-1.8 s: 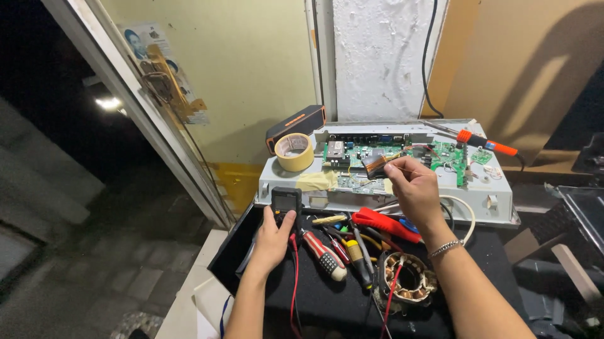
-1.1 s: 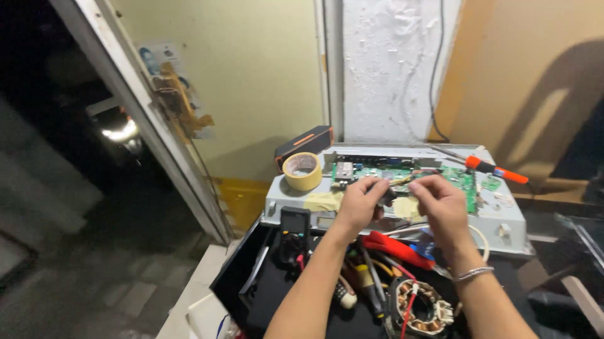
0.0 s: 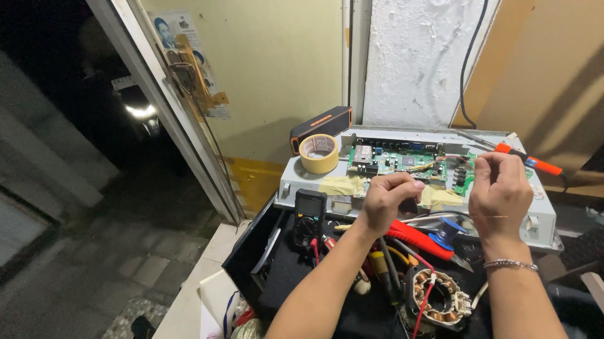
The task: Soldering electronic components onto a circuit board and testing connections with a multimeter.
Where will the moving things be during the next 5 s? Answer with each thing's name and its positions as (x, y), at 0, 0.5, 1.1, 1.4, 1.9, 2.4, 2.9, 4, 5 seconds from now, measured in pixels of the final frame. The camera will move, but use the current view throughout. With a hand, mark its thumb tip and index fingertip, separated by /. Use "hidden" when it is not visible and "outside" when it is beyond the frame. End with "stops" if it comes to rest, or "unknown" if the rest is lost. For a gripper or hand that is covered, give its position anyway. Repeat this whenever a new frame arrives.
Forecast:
small black spool of copper wire: (408, 203) (403, 216) (392, 176) (380, 170) (384, 172) (392, 177) (390, 143) hidden hidden
thin strand of copper wire: hidden hidden hidden hidden hidden hidden hidden (463, 162) (445, 167)
left hand: (421, 184)/(419, 202) (420, 202)/(413, 219) (382, 157)/(397, 165) (390, 162)/(393, 160) (398, 170)/(399, 162) (407, 172)/(408, 168) (412, 137)/(412, 134) (459, 164)/(448, 156) (446, 173)/(438, 162)
right hand: (483, 160)/(483, 162) (550, 164)/(552, 166) (538, 157)/(535, 152) (522, 153)/(500, 167) (484, 158)/(487, 175) (458, 163)/(454, 154) (466, 171)/(463, 164) (483, 172)/(473, 159) (450, 166)/(450, 166)

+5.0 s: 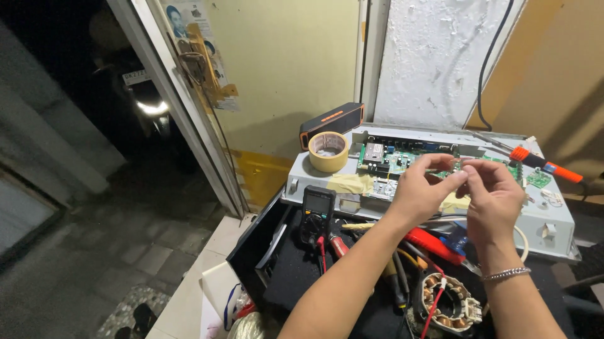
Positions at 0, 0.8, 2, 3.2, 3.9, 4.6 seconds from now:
thin strand of copper wire: (462, 167) (468, 162) (450, 155) (457, 163) (454, 170) (463, 167)
left hand: (463, 173)/(454, 161) (434, 155)/(437, 168) (430, 154)/(437, 143) (443, 162)/(445, 157) (447, 175)/(452, 170) (461, 172)/(456, 165)
right hand: (466, 167)/(467, 166) (494, 161)/(493, 162) (553, 158)/(488, 146) (473, 164)/(473, 162) (461, 169)/(458, 166) (467, 166)/(465, 166)

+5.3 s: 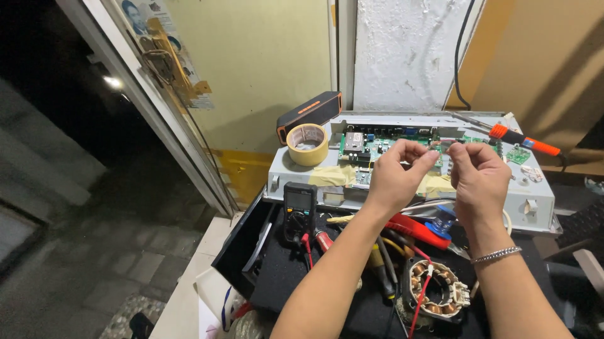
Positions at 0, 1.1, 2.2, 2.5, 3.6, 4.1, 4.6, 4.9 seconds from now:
thin strand of copper wire: (444, 149) (447, 139) (438, 152) (438, 147) (440, 159) (450, 160) (449, 160) (451, 165)
left hand: (436, 154)/(428, 156) (409, 138)/(391, 165) (434, 148)/(438, 146) (427, 145)/(430, 150) (419, 148)/(418, 150) (447, 165)/(448, 174) (445, 165)/(450, 170) (447, 173)/(454, 169)
right hand: (454, 143)/(453, 155) (496, 144)/(488, 145) (433, 155)/(433, 167) (459, 143)/(444, 143) (458, 146)/(445, 150) (461, 144)/(442, 148) (454, 146)/(436, 142) (456, 146)/(436, 141)

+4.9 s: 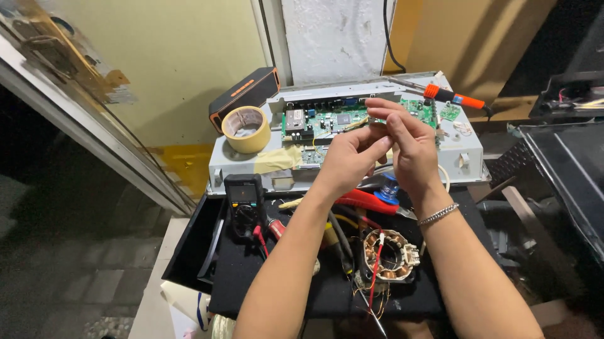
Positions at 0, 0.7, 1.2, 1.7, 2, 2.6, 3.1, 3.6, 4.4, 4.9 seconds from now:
thin strand of copper wire: (390, 133) (404, 134) (349, 159) hidden hidden hidden hidden hidden (381, 130) (385, 119)
left hand: (387, 141)/(394, 137) (396, 163)/(415, 147) (371, 263)/(366, 261) (238, 140)/(239, 133) (222, 112)/(225, 112) (238, 117)/(236, 103) (215, 111)/(227, 90) (345, 191)/(346, 185) (365, 190)/(357, 185) (374, 132)/(373, 130)
right hand: (392, 113)/(372, 110) (416, 109)/(399, 116) (355, 158)/(353, 160) (337, 185)/(340, 187) (339, 185)/(336, 187) (341, 178)/(339, 177) (342, 171)/(340, 168) (360, 174)/(350, 172) (419, 117)/(407, 108) (410, 111)/(393, 108)

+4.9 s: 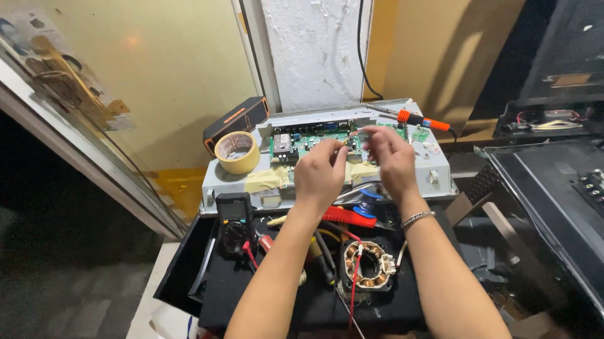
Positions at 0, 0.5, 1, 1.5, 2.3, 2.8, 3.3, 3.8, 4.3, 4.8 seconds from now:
thin strand of copper wire: (355, 139) (350, 153) (364, 139) hidden hidden hidden hidden hidden hidden hidden
red utility knife: (348, 217) (348, 217) (348, 217) (340, 240) (461, 208) (421, 136) (415, 155) (403, 169) (452, 203) (450, 204)
left hand: (346, 151)/(345, 149) (341, 164)/(343, 169) (332, 150)/(336, 151) (240, 284)/(241, 280) outside/(241, 333) (365, 174)/(362, 175) (372, 179)/(367, 179) (371, 180)/(366, 180) (374, 184)/(370, 183) (374, 183)/(369, 185)
right hand: (375, 132)/(362, 130) (358, 145)/(356, 150) (397, 131)/(387, 135) (346, 211)/(339, 203) (418, 153)/(414, 137) (422, 130)/(419, 124) (416, 169)/(419, 152) (401, 177)/(397, 160) (399, 171)/(399, 166) (395, 173)/(395, 171)

